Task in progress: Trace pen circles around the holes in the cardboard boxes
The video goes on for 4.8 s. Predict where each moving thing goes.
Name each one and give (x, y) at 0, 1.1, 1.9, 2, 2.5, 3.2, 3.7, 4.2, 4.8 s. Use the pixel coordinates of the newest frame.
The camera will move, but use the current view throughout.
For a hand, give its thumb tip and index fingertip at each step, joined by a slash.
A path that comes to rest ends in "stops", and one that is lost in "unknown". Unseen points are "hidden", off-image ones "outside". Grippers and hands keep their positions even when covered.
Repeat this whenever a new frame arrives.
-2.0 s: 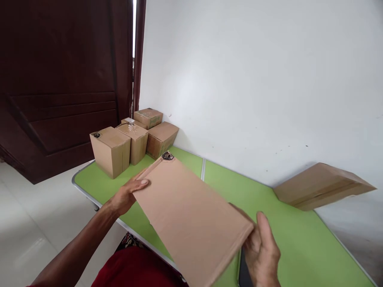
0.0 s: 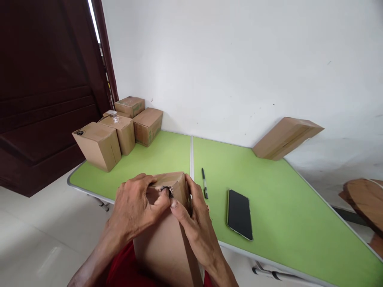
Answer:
long cardboard box with a corner hole: (168, 233) (169, 227) (163, 218) (167, 209) (188, 199) (187, 195) (186, 201) (191, 199) (179, 185)
black and clear pen: (204, 183) (204, 183) (202, 182) (199, 181) (274, 184) (264, 174) (268, 178) (316, 179) hidden
left hand: (163, 190)/(162, 191) (156, 208)/(170, 174) (151, 188)/(161, 166) (150, 181)/(159, 160) (166, 173)/(171, 144) (176, 177)/(179, 143) (172, 175)/(171, 143) (169, 171)/(170, 142) unknown
right hand: (171, 198)/(183, 173) (181, 195)/(179, 174) (198, 178)/(200, 177) (203, 173)/(206, 177) (220, 176)/(216, 161) (220, 176)/(213, 162) (222, 181)/(214, 170) (237, 177)/(234, 167) (250, 155)/(246, 146)

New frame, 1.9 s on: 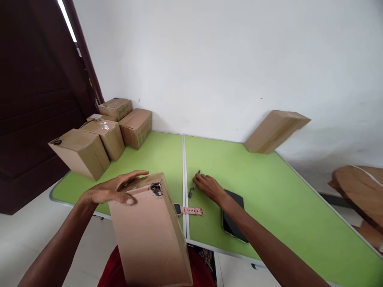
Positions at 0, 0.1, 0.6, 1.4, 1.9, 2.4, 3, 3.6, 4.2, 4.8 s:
long cardboard box with a corner hole: (150, 235) (153, 224) (171, 216) (168, 214) (169, 219) (174, 216) (164, 198) (157, 186) (153, 199) (157, 195)
black and clear pen: (194, 184) (191, 184) hidden hidden hidden hidden hidden (194, 168) (196, 176) (196, 176)
black smartphone: (234, 218) (234, 218) (234, 218) (234, 218) (234, 218) (234, 218) (234, 218) (234, 218) (231, 210) (242, 215)
left hand: (135, 202)/(148, 174) (133, 194)/(145, 167) (145, 189)/(154, 151) (153, 195)/(160, 151) (150, 191)/(153, 150) (147, 187)/(153, 149) unknown
right hand: (190, 180)/(193, 179) (195, 175)/(198, 178) (200, 193)/(192, 180) (201, 192)/(189, 181) (203, 198)/(190, 191) (221, 191)/(215, 182) (233, 164)/(229, 155) (187, 179)/(188, 173) (221, 215)/(240, 222) (236, 220)/(233, 212)

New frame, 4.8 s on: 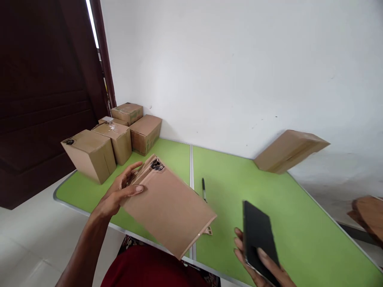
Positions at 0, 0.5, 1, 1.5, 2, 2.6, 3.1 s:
long cardboard box with a corner hole: (168, 207) (211, 217) (212, 219) (158, 195) (173, 205) (184, 215) (187, 224)
black smartphone: (260, 241) (193, 224) (186, 212) (259, 240) (239, 231) (230, 227) (242, 241)
left hand: (142, 184)/(142, 164) (154, 191)/(158, 165) (156, 193)/(160, 167) (139, 180)/(137, 162) (149, 185)/(148, 164) (155, 191)/(157, 165) (164, 196)/(168, 163)
right hand: (251, 245)/(246, 234) (201, 208)/(158, 217) (206, 205)/(161, 215) (273, 232)/(223, 226) unknown

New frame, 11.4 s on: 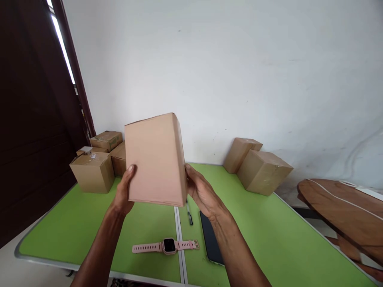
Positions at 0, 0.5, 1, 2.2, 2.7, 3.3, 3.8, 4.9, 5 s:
squarish cardboard box with a corner hole: (156, 160) (151, 166) (163, 178) (190, 176) (166, 201) (173, 213) (181, 217) (181, 217) (179, 213)
left hand: (135, 164)/(146, 167) (127, 165)/(137, 165) (138, 163)/(148, 169) (176, 183)/(154, 150) (154, 194)/(151, 172) (162, 199)/(155, 178) (171, 196)/(169, 182) (176, 199)/(173, 184) (174, 195)/(171, 181)
right hand: (185, 163)/(172, 165) (187, 169)/(175, 146) (187, 182)/(167, 183) (165, 201)/(188, 179) (171, 209)/(170, 197) (171, 191)/(176, 195) (177, 195)/(195, 189) (177, 192)/(187, 190) (175, 187)/(185, 187)

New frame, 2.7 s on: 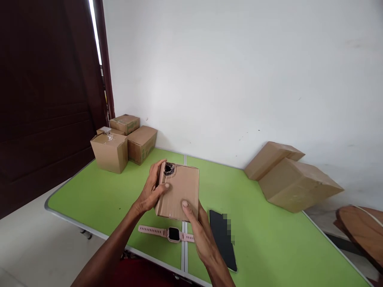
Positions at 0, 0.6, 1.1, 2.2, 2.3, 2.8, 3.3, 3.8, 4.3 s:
squarish cardboard box with a corner hole: (178, 192) (185, 205) (192, 210) (192, 211) (191, 206) (189, 205) (194, 205) (179, 201) (179, 207)
black and clear pen: (213, 215) (213, 215) (213, 215) (213, 215) (213, 215) (213, 215) (213, 215) (213, 215) (200, 202)
left hand: (168, 183)/(166, 160) (175, 189)/(170, 167) (185, 188)/(184, 174) (190, 192)/(188, 176) (189, 188)/(187, 174) (181, 177)/(182, 173) (181, 251)/(179, 169) (166, 233)/(162, 170) (162, 241)/(159, 175)
right hand: (184, 201)/(183, 189) (186, 183)/(190, 188) (191, 189)/(211, 187) (192, 185)/(202, 186) (190, 180)/(200, 182) (186, 176)/(197, 181) (188, 179)/(200, 182) (197, 170)/(200, 169) (203, 201)/(193, 200)

